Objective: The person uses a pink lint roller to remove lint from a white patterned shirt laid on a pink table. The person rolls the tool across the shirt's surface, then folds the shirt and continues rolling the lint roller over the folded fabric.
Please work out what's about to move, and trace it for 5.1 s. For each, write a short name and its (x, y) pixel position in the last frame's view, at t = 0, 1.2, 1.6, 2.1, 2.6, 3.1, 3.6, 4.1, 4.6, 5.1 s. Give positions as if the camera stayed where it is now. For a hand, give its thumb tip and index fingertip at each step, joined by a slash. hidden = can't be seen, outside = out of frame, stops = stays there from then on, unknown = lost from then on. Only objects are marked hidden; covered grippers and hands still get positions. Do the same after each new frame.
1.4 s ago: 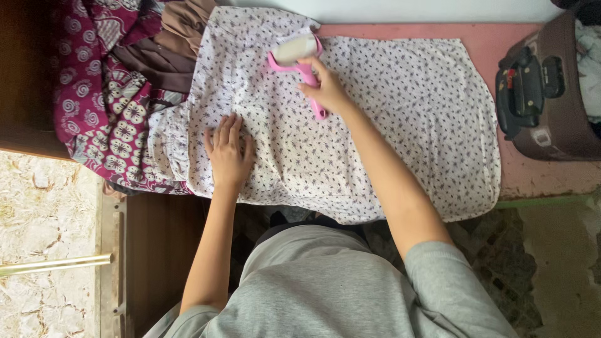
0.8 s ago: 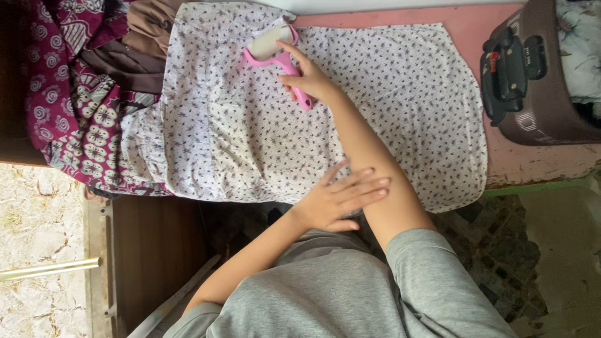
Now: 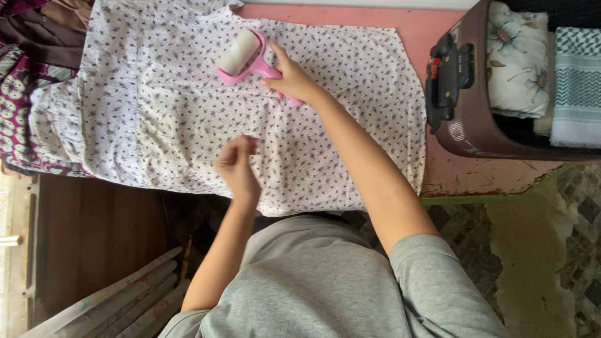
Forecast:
pink lint roller: (254, 64) (359, 144) (352, 134) (348, 81) (382, 142) (380, 60) (403, 186) (304, 166) (266, 162) (390, 181)
left hand: (244, 139)/(248, 139) (300, 147)/(283, 120) (298, 146)/(283, 119) (293, 142)/(282, 117) (293, 139)/(283, 116) (293, 142)/(283, 118) (292, 141)/(281, 117) (251, 169)/(255, 160) (171, 159)/(166, 145) (142, 144)/(121, 119)
right hand: (265, 84)/(273, 44) (363, 162)/(365, 137) (354, 152)/(356, 133) (351, 99)/(353, 80) (385, 156)/(386, 144) (373, 79)/(387, 57) (415, 201)/(423, 164) (310, 168)/(322, 167) (273, 164)/(281, 168) (398, 181)/(405, 187)

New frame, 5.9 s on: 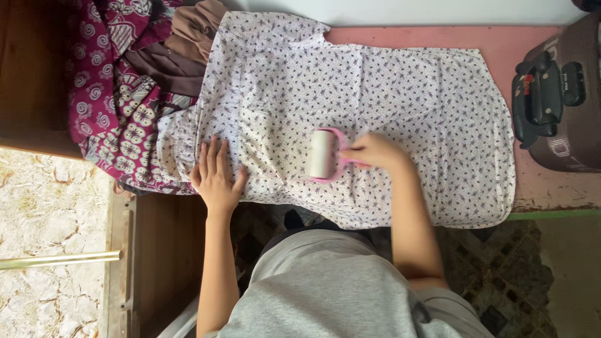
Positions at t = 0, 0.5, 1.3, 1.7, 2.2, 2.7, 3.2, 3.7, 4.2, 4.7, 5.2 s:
pink lint roller: (333, 156) (456, 181) (350, 160) (441, 166) (299, 97) (401, 106) (376, 91) (318, 70) (439, 82) (296, 134) (420, 163)
left hand: (242, 166)/(223, 142) (251, 161)/(232, 145) (251, 157)/(233, 144) (252, 157)/(233, 143) (253, 157)/(234, 144) (251, 154)/(232, 142) stops
right hand: (341, 157)/(349, 165) (465, 182)/(472, 186) (361, 161)/(364, 165) (454, 169)/(455, 173) (308, 98)/(314, 109) (412, 106)/(414, 108) (388, 91)/(391, 97) (324, 68)/(330, 76) (448, 78)/(456, 85) (307, 132)/(316, 131) (430, 167)/(438, 173)

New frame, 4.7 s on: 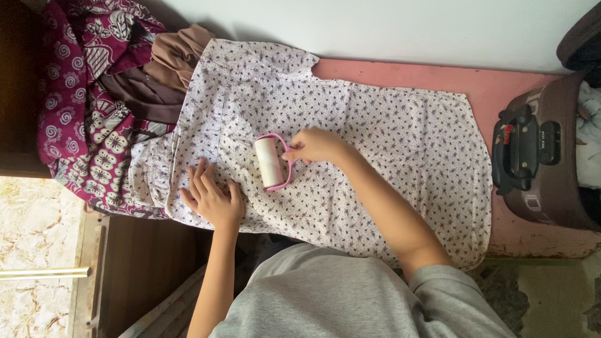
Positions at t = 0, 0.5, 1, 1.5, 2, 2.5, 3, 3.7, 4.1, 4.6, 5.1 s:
pink lint roller: (276, 161) (395, 199) (349, 208) (374, 209) (453, 229) (454, 193) (451, 143) (469, 166) (465, 137) (485, 273) (446, 173)
white patterned shirt: (319, 161) (319, 161) (319, 161) (319, 161) (319, 161) (319, 161) (319, 161) (319, 161) (319, 161) (319, 161) (307, 155)
left hand: (229, 180)/(211, 165) (226, 178)/(207, 164) (220, 178)/(207, 164) (316, 214)/(321, 201) (375, 221)/(374, 194) (373, 214)/(373, 204) (368, 216)/(369, 205) (365, 216)/(365, 207) (371, 217)/(370, 203) (316, 206)/(333, 197) (271, 172)/(264, 147)
right hand: (287, 159)/(296, 158) (406, 200)/(413, 205) (361, 200)/(361, 200) (370, 201)/(382, 208) (443, 226)/(453, 219) (417, 201)/(425, 183) (420, 144)/(429, 129) (437, 164)/(441, 152) (427, 143)/(449, 116) (456, 266)/(456, 256) (424, 186)/(458, 168)

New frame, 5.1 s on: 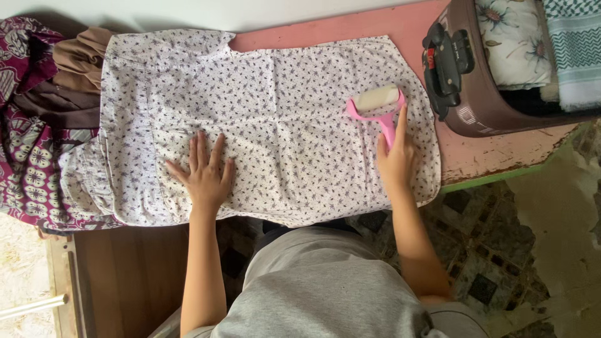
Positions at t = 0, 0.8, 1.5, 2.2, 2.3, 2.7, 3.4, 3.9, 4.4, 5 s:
pink lint roller: (380, 108) (364, 47) (356, 27) (282, 129) (285, 125) stops
white patterned shirt: (255, 130) (256, 116) (262, 110) (255, 111) (255, 111) (257, 111) (235, 74) (237, 94) (237, 99) (232, 96)
left hand: (230, 158)/(219, 135) (226, 104)/(214, 81) (226, 88)/(211, 65) (143, 65)/(132, 55) (134, 68)/(109, 50) (129, 50)/(97, 35) (14, 8)/outside (163, 71)/(93, 26) (205, 84)/(171, 62) (215, 106)/(196, 83)
right hand: (383, 136)/(407, 107) (372, 80)/(385, 53) (368, 68)/(378, 48) (307, 155)/(302, 139) (314, 154)/(306, 133) (363, 22)/(386, 2) outside outside (354, 40)/(351, 38) (371, 49)/(375, 34)

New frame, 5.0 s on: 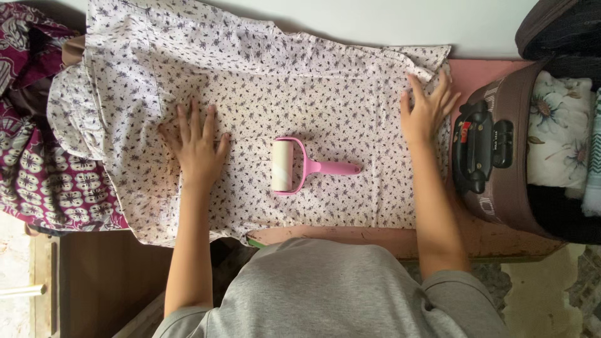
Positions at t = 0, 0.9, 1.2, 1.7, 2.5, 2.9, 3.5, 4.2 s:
pink lint roller: (300, 166) (300, 166) (299, 162) (375, 191) (245, 184) (375, 226) (307, 161) (327, 210)
white patterned shirt: (249, 127) (260, 166) stops
left hand: (229, 133)/(212, 106) (251, 222)/(241, 198) (182, 234)/(144, 237) (140, 245)/(140, 245) (210, 229)/(193, 201) (236, 219)/(220, 199) (279, 226)/(261, 194) (292, 208)/(283, 182)
right hand: (402, 95)/(409, 80) (336, 192)/(345, 167) (318, 192)/(325, 170) (381, 213)/(382, 211) (238, 206)/(250, 204) (371, 245)/(376, 251) (296, 204)/(305, 184) (333, 246)/(336, 226)

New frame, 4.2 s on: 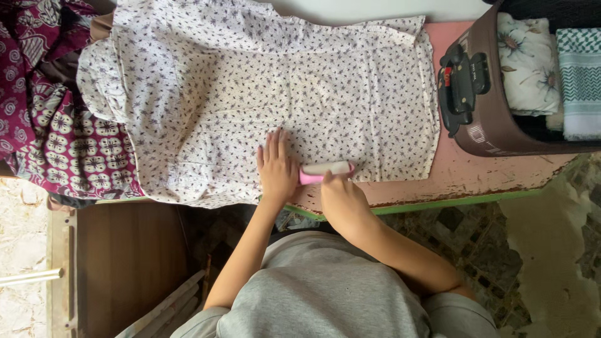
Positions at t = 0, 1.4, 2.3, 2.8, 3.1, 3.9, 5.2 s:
pink lint roller: (327, 174) (378, 126) (374, 72) (387, 65) (362, 125) (421, 140) (310, 150)
white patterned shirt: (258, 103) (258, 103) (266, 93) (261, 97) (255, 99) stops
left hand: (292, 158)/(282, 133) (298, 169)/(288, 146) (245, 94)/(229, 73) (242, 91)/(223, 74) (286, 123)/(291, 115) (302, 127)/(300, 105) (211, 157)/(204, 140)
right hand: (331, 184)/(333, 167) (387, 147)/(400, 132) (383, 88)/(397, 71) (394, 86)/(402, 81) (378, 122)/(384, 127) (425, 138)/(439, 139) (316, 149)/(322, 153)

